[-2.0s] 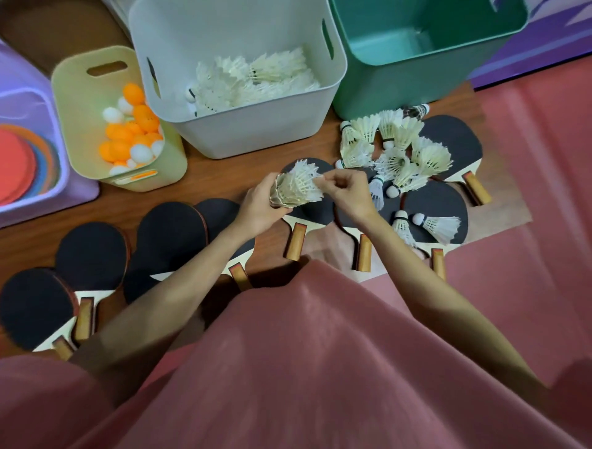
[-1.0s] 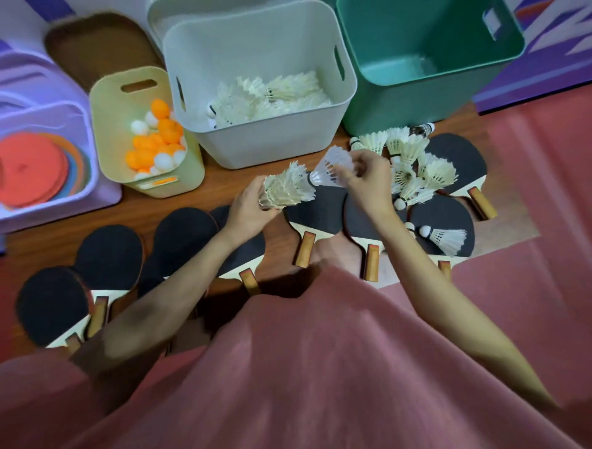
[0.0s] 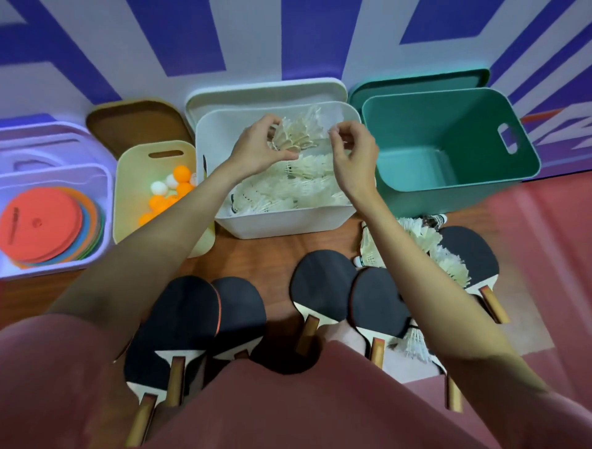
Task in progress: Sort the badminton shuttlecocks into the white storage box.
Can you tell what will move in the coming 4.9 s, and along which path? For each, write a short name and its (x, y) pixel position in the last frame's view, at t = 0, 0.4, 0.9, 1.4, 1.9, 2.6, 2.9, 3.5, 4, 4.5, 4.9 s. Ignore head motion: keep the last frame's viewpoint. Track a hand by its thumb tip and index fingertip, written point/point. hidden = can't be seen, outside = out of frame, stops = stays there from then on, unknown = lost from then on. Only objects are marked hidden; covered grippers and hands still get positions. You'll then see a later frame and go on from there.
stack of white shuttlecocks: (297, 132) (291, 152) (305, 179) (298, 186) hidden hidden hidden hidden hidden hidden hidden
white plastic shuttlecock: (323, 131) (314, 140) (322, 174) hidden hidden hidden hidden hidden hidden hidden hidden
white feather shuttlecock: (413, 342) (413, 342) (413, 342) (413, 342) (413, 342) (413, 342) (420, 348) (430, 328) (400, 314) (390, 303) (393, 302)
white plastic shuttlecock: (458, 345) (458, 345) (458, 345) (458, 345) (458, 345) (458, 345) (458, 345) (491, 326) (412, 301) (401, 289) (408, 290)
cream feather shuttlecock: (450, 269) (450, 269) (450, 269) (450, 269) (450, 269) (450, 269) (450, 269) (450, 269) (450, 269) (448, 265) (445, 280)
left hand: (300, 157)/(286, 128) (294, 167)/(278, 148) (299, 190)/(295, 169) (285, 188)/(283, 169) (304, 287)/(311, 271) (388, 343)/(419, 336) (402, 340)/(435, 346) (432, 349)/(427, 317) (408, 332)/(396, 305) (399, 320)/(386, 294) (407, 318)/(393, 293)
right hand: (336, 132)/(331, 136) (320, 143)/(317, 148) (334, 174)/(332, 167) (332, 196)/(334, 175) (366, 309)/(366, 292) (468, 365)/(481, 350) (460, 359)/(473, 348) (499, 341)/(493, 343) (451, 323)/(438, 310) (469, 289)/(461, 287) (467, 298)/(460, 297)

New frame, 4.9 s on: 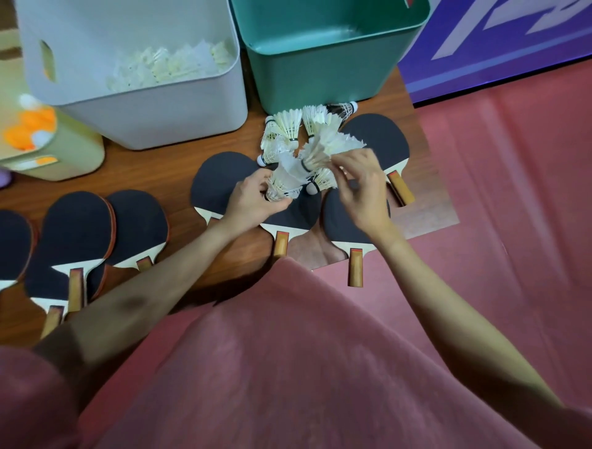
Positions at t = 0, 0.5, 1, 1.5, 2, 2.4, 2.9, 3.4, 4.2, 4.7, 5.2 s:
white feather shuttlecock: (279, 187) (275, 185) (264, 186) (221, 164) (106, 62) (96, 27) (118, 52) hidden hidden hidden hidden
white plastic shuttlecock: (290, 170) (284, 174) (272, 177) (232, 155) (124, 52) (112, 22) hidden hidden hidden hidden hidden
cream feather shuttlecock: (320, 151) (305, 167) (288, 169) (252, 146) (148, 45) (134, 21) hidden hidden hidden hidden hidden
cream feather shuttlecock: (322, 181) (324, 184) (327, 186) (272, 127) (168, 32) (150, 16) hidden hidden hidden hidden hidden
cream feather shuttlecock: (271, 129) (271, 129) (271, 129) (271, 129) (271, 129) (271, 129) (271, 129) (271, 129) (271, 129) (275, 143) (270, 138)
white feather shuttlecock: (276, 151) (276, 151) (276, 151) (276, 151) (276, 151) (276, 151) (276, 151) (276, 151) (276, 151) (283, 157) (294, 142)
left hand: (291, 200)/(280, 178) (289, 198)/(276, 174) (279, 199)/(265, 177) (235, 179)/(217, 152) (131, 75)/(104, 48) (109, 46)/(86, 45) (111, 67)/(101, 46) (111, 43)/(102, 19) (244, 136)/(256, 121) (254, 138)/(279, 127) (264, 148)/(267, 126)
right hand: (334, 161)/(331, 164) (336, 166)/(335, 150) (343, 184)/(340, 169) (287, 137)/(285, 112) (171, 41)/(171, 7) (156, 16)/(155, 6) (153, 47)/(162, 42) (174, 38)/(173, 11) (282, 160)/(285, 157) (287, 160)/(287, 158) (295, 149)/(297, 144)

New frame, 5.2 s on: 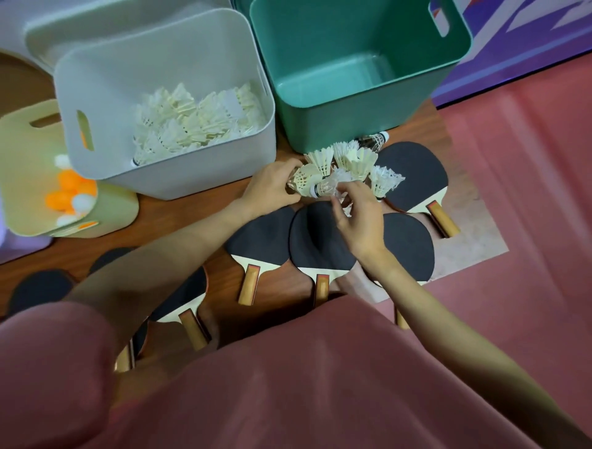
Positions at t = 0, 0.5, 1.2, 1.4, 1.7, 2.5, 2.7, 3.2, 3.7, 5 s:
cream feather shuttlecock: (303, 180) (270, 191) (262, 196) (272, 197) (281, 197) (269, 196) (250, 196) (185, 117) (187, 44) hidden
white feather shuttlecock: (331, 185) (280, 183) (272, 187) (279, 188) (288, 187) (276, 184) (260, 184) (205, 107) (202, 42) hidden
cream feather shuttlecock: (321, 161) (321, 161) (295, 148) (291, 159) (295, 171) (288, 170) (271, 170) (219, 92) (209, 28) hidden
cream feather shuttlecock: (362, 164) (362, 164) (362, 164) (362, 164) (362, 164) (336, 152) (308, 143) (234, 69) (218, 10) hidden
left hand: (300, 194)/(301, 170) (280, 205)/(268, 181) (273, 208)/(257, 193) (282, 208)/(267, 190) (292, 209)/(277, 190) (279, 209)/(262, 187) (265, 208)/(246, 184) (200, 135)/(182, 102) (203, 80)/(194, 47) (243, 129)/(246, 114)
right hand: (337, 197)/(337, 192) (290, 181)/(289, 172) (310, 154)/(311, 156) (305, 164)/(307, 168) (308, 177)/(307, 178) (349, 158)/(347, 161) (328, 152)/(329, 155) (268, 85)/(262, 84) (223, 19)/(225, 17) (313, 118)/(302, 96)

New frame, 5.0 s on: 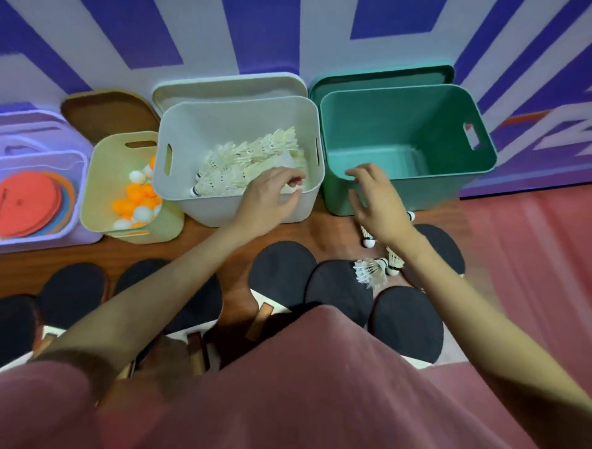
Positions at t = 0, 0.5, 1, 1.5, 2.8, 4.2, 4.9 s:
white feather shuttlecock: (370, 271) (370, 271) (381, 269) (348, 257) (330, 240) (330, 237) (283, 245)
white feather shuttlecock: (395, 260) (395, 260) (407, 259) (412, 236) (343, 236) (341, 233) (293, 240)
white feather shuttlecock: (368, 236) (368, 236) (368, 236) (368, 236) (368, 229) (349, 228) (304, 234)
black shuttlecock: (402, 220) (402, 220) (402, 220) (402, 220) (402, 220) (391, 222) (341, 216)
left hand: (297, 189)/(302, 178) (376, 289)/(364, 248) (386, 280)/(372, 253) (357, 273)/(349, 238) (349, 255)/(321, 208) (347, 251)/(333, 217) (296, 259)/(284, 222)
right hand: (355, 192)/(349, 174) (416, 269)/(409, 243) (416, 259)/(414, 258) (417, 241)/(418, 244) (380, 234)/(374, 216) (390, 228)/(404, 222) (358, 216)/(351, 211)

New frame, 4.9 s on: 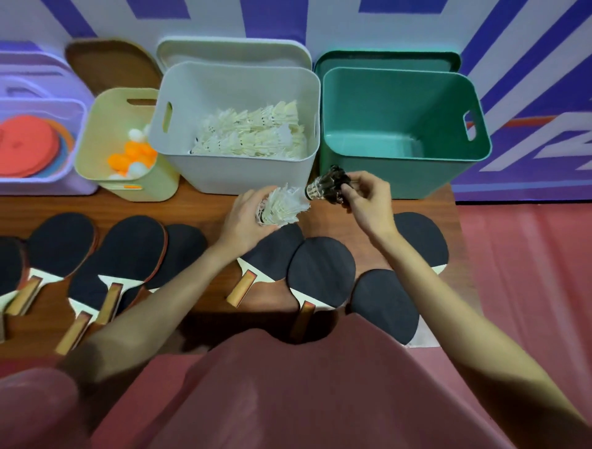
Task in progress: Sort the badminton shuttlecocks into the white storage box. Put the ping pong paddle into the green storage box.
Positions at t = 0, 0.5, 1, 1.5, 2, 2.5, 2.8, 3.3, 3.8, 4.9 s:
white feather shuttlecock: (270, 211) (216, 153) (223, 132) (208, 133) hidden hidden hidden hidden hidden hidden
white feather shuttlecock: (280, 206) (227, 147) (232, 129) (219, 131) hidden hidden hidden hidden hidden hidden
white feather shuttlecock: (292, 203) (240, 140) (240, 127) (228, 130) hidden hidden hidden hidden hidden hidden
black shuttlecock: (329, 186) (264, 129) (258, 128) (263, 139) stops
black ping pong paddle: (271, 251) (271, 251) (271, 251) (271, 251) (271, 251) (264, 244) (261, 239) (321, 211) (392, 111) (374, 153)
black ping pong paddle: (321, 272) (321, 272) (321, 272) (321, 272) (321, 272) (321, 272) (323, 265) (415, 212) (478, 111) (395, 131)
left hand: (281, 226)/(273, 188) (224, 170)/(219, 120) (214, 142)/(227, 106) (214, 136)/(211, 109) (248, 291)/(230, 263) (248, 294)/(237, 287) (244, 272)/(239, 275) (274, 246)/(258, 247) (373, 140)/(344, 146) (352, 170)/(347, 166)
right hand: (345, 186)/(339, 180) (278, 124)/(276, 125) (253, 110)/(269, 127) (258, 129)/(265, 116) (299, 293)/(326, 295) (291, 312)/(296, 325) (306, 302)/(304, 308) (383, 263)/(381, 279) (469, 168)/(472, 182) (416, 147)/(432, 147)

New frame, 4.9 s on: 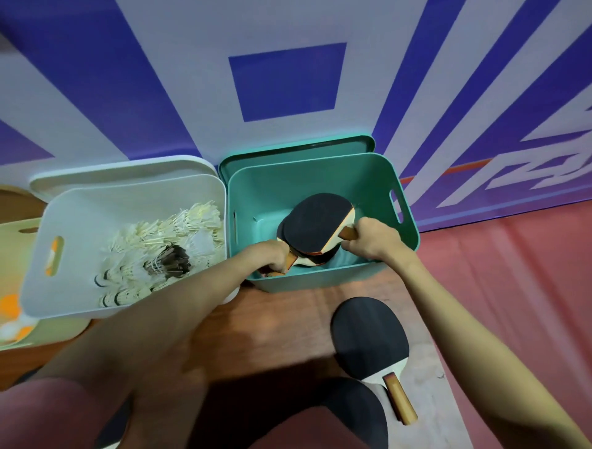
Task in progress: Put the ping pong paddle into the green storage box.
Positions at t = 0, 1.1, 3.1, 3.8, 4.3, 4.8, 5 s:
black ping pong paddle: (319, 223) (306, 250) (306, 250) (306, 250) (306, 250) hidden hidden
black ping pong paddle: (356, 409) (356, 409) (328, 369) (290, 210) (308, 219) (305, 238) (306, 247)
black ping pong paddle: (369, 339) (369, 339) (407, 345) (391, 211) (352, 188) (322, 206) (318, 219)
left hand: (282, 270)/(275, 267) (269, 276)/(272, 267) outside (273, 263)/(261, 260) (297, 251)/(289, 252) (290, 271)/(280, 262) (275, 265)/(271, 267)
right hand: (343, 241)/(359, 242) (331, 272)/(329, 261) (400, 418)/(418, 420) (400, 288)/(414, 287) (377, 226)/(396, 231) (344, 230)/(357, 228) (345, 238)/(353, 239)

